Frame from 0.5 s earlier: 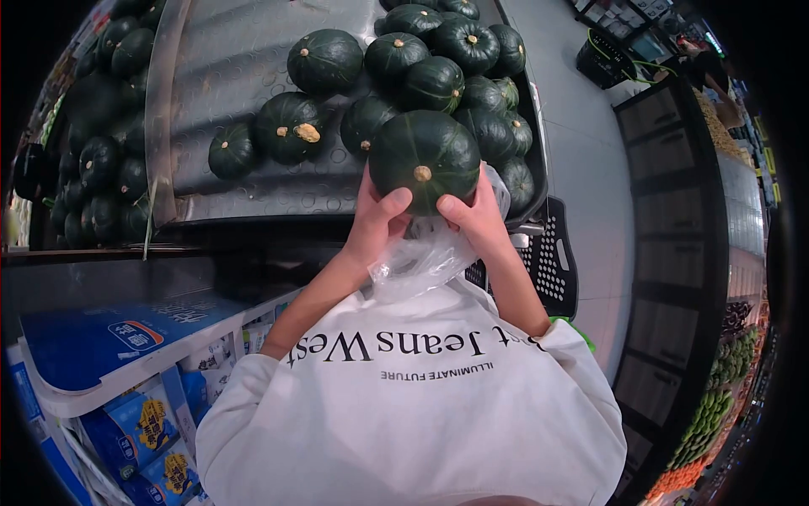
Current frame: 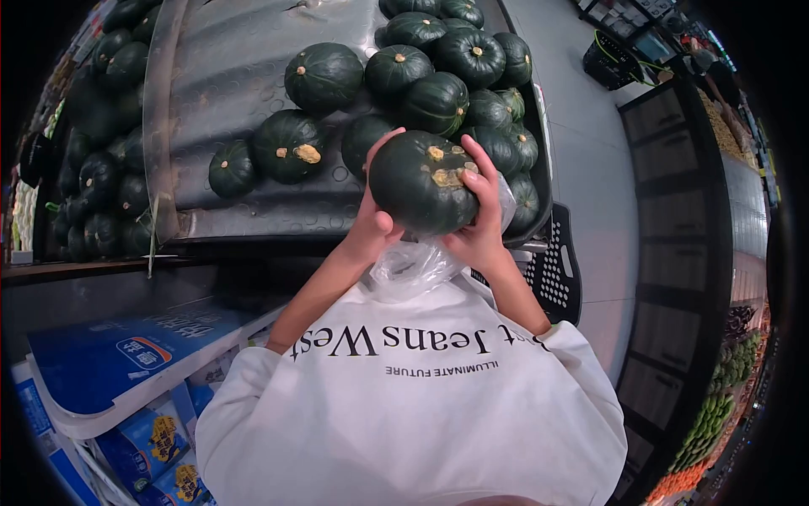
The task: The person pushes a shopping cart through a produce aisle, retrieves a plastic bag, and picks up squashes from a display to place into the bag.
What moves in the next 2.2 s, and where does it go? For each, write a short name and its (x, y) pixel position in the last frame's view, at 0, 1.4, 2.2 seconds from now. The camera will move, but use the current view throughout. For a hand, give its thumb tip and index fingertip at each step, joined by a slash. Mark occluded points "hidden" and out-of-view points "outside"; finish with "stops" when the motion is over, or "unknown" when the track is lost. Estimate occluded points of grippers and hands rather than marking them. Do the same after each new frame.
dark green squash: (423, 182) (394, 191) (321, 199)
clear plastic bag: (423, 259) (412, 250) (423, 205)
left hand: (379, 218)/(400, 135) (332, 172)/(377, 143) (296, 232)/(310, 182)
right hand: (426, 212)/(457, 170) (400, 232)/(436, 145) (358, 249)/(360, 153)

